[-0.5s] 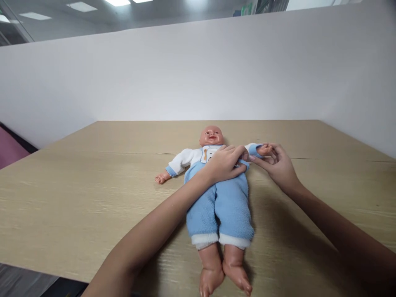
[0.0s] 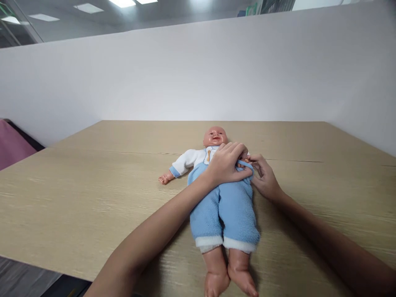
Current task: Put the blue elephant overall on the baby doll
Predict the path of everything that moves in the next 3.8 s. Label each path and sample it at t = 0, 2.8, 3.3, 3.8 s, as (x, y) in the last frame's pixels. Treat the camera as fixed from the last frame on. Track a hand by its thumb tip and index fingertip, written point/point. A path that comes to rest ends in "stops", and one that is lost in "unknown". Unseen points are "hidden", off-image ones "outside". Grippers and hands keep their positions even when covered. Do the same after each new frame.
left hand: (248, 167)/(244, 160) (228, 147)/(229, 145) (236, 152)/(232, 150) (231, 151)/(229, 147)

